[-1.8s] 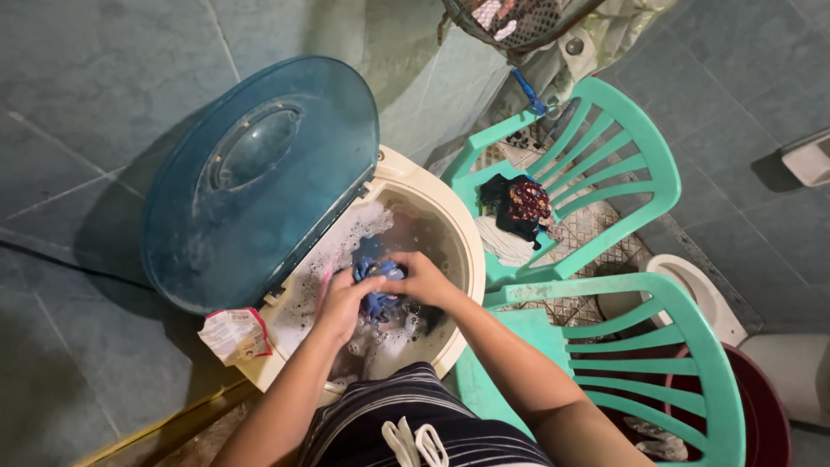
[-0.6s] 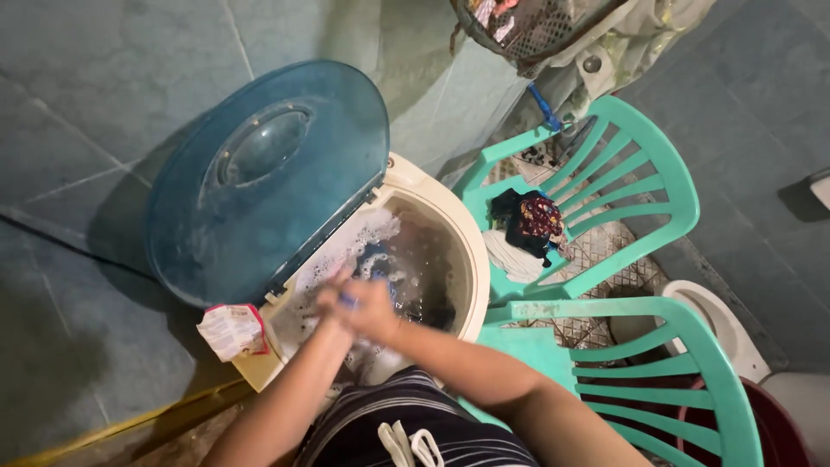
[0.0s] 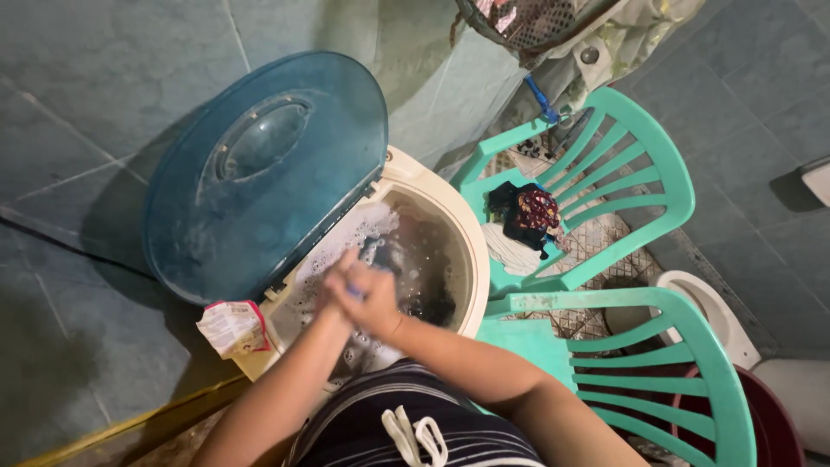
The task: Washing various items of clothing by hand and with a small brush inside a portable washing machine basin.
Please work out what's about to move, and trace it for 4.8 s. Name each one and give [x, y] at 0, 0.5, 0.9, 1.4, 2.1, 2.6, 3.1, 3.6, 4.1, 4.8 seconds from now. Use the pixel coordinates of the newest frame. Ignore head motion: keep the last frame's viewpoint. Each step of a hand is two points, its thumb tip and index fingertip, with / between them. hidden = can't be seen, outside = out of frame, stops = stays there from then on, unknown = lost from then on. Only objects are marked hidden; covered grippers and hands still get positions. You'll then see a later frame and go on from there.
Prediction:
blue patterned garment: [355, 291] [377, 290] [366, 269] [371, 291] [365, 274] [377, 281] [375, 267] [356, 280] [370, 273] [367, 261]
left hand: [350, 247]/[352, 262] [370, 261]/[378, 268] [344, 245]/[356, 249] [357, 262]/[368, 260] [351, 245]/[370, 256] [359, 253]/[374, 257] [361, 252]/[377, 261] [353, 250]/[374, 261] [361, 253]/[374, 267] [347, 236]/[358, 237]
right hand: [335, 274]/[344, 280] [367, 235]/[378, 238] [384, 275]/[387, 260] [353, 261]/[366, 269] [351, 263]/[366, 272] [362, 255]/[375, 261] [359, 259]/[374, 268] [342, 270]/[358, 277] [359, 257]/[371, 265] [365, 266]/[373, 237]

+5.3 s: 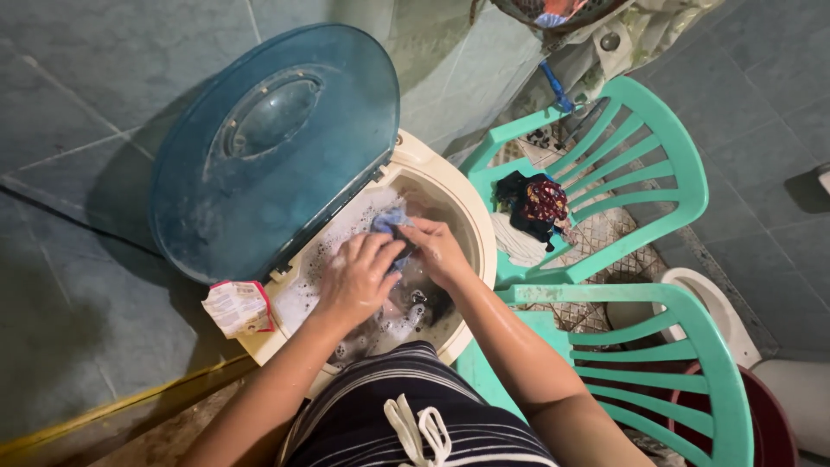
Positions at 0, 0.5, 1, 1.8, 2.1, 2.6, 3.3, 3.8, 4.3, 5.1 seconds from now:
blue patterned garment: [390, 233] [403, 245] [375, 256] [372, 253] [376, 266] [357, 261] [362, 266] [411, 240] [376, 249] [354, 271]
left hand: [395, 274]/[396, 245] [379, 270]/[372, 262] [347, 223]/[356, 230] [357, 229]/[380, 239] [355, 236]/[375, 248] [369, 238]/[381, 250] [351, 231]/[378, 241] [407, 271]/[407, 261] [346, 213]/[367, 229] [368, 237]/[385, 251]
right hand: [404, 227]/[394, 223] [439, 205]/[426, 213] [403, 236]/[398, 227] [351, 246]/[364, 254] [356, 239]/[364, 250] [346, 272]/[346, 276] [347, 265]/[351, 271] [456, 151]/[446, 181] [380, 244]/[388, 231] [354, 265]/[364, 265]

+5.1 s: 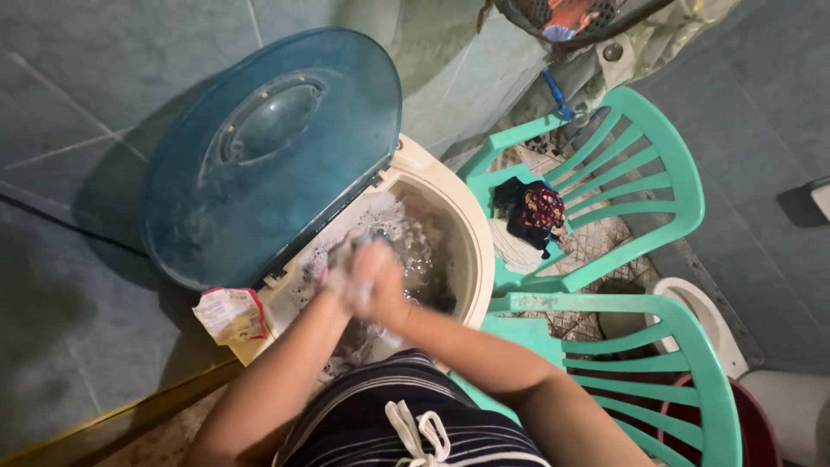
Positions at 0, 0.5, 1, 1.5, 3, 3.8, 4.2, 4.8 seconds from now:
blue patterned garment: [353, 270] [358, 279] [375, 277] [364, 237] [368, 267] [361, 258] [369, 256] [391, 252]
left hand: [367, 236]/[383, 251] [357, 237]/[370, 239] [374, 236]/[383, 251] [364, 249]/[369, 232] [361, 242]/[373, 242] [357, 241]/[366, 259] [379, 253]/[382, 245] [350, 240]/[356, 245]
right hand: [353, 265]/[363, 265] [349, 280]/[355, 276] [364, 237]/[378, 247] [386, 237]/[377, 235] [362, 250]/[367, 253] [362, 257]/[371, 263] [387, 236]/[386, 225] [427, 230]/[431, 207]

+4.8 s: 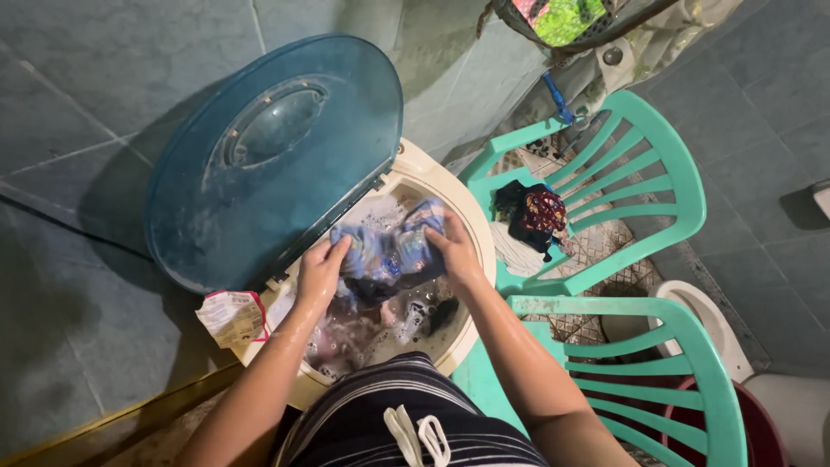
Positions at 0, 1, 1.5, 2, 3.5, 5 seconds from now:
blue patterned garment: [389, 253] [435, 235] [387, 259] [376, 254] [380, 267] [387, 237]
left hand: [348, 241]/[355, 246] [345, 270]/[354, 261] [335, 226]/[350, 229] [365, 236]/[372, 242] [382, 249]/[389, 253] [405, 260]/[400, 258]
right hand: [425, 231]/[430, 208] [494, 182]/[471, 190] [439, 262]/[430, 238] [362, 242]/[370, 240] [377, 210]/[386, 221] [405, 217]/[393, 199]

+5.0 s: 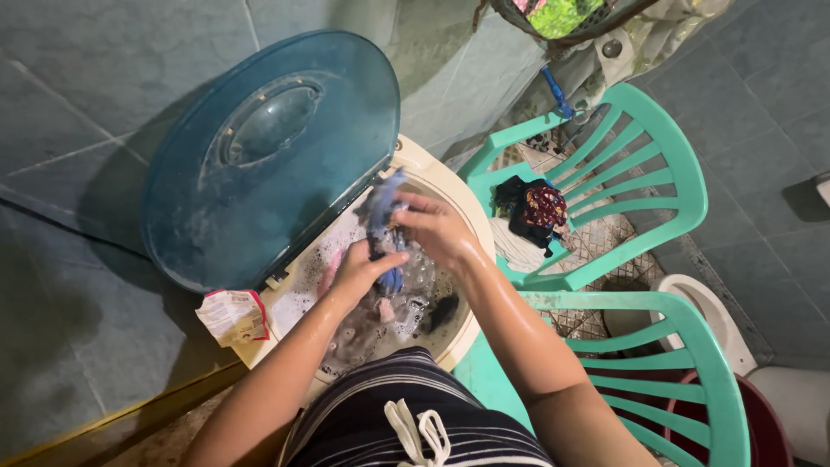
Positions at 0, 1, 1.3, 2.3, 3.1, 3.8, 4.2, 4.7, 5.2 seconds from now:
blue patterned garment: [384, 233] [344, 244] [364, 255] [369, 279] [364, 260] [370, 275] [367, 287] [339, 286] [355, 299]
left hand: [402, 256]/[398, 254] [311, 207]/[315, 198] [346, 243]/[365, 255] [377, 253]/[379, 268] [347, 239]/[358, 243] [358, 271]/[367, 275] [347, 289]/[344, 289] [364, 307]/[361, 281] [353, 317]/[346, 316]
right hand: [402, 212]/[390, 195] [401, 270]/[397, 260] [348, 259]/[347, 251] [373, 216]/[377, 228] [365, 287]/[367, 261] [366, 264]/[381, 247] [387, 261]/[392, 249] [390, 305]/[388, 296] [399, 307]/[407, 290]

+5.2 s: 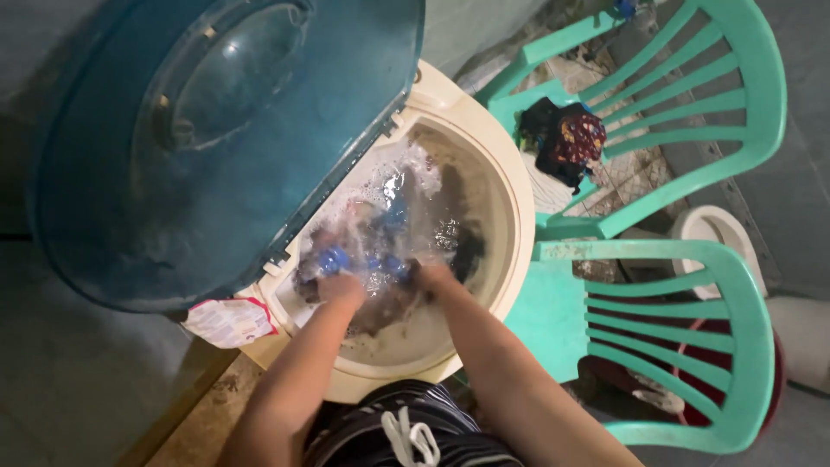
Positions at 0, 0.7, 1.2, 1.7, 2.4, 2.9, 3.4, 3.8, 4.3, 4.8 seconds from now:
blue patterned garment: [357, 265] [367, 283] [399, 249] [400, 263] [385, 246] [588, 198] [590, 172] [571, 149] [574, 130] [615, 104]
left hand: [355, 286]/[347, 283] [375, 319]/[371, 259] [364, 218]/[371, 202] [377, 238]/[394, 224] [386, 225]/[397, 235] [497, 203]/[497, 199] [532, 198]/[525, 196] [544, 194]/[539, 193] [557, 196]/[552, 195] [540, 194]/[537, 188]
right hand: [406, 273]/[414, 254] [383, 294]/[381, 287] [454, 285]/[442, 260] [434, 239]/[411, 233] [396, 273]/[395, 261] [629, 186]/[612, 182] [613, 164]/[600, 162] [588, 134]/[578, 137] [542, 158]/[555, 130] [542, 118]/[542, 110]

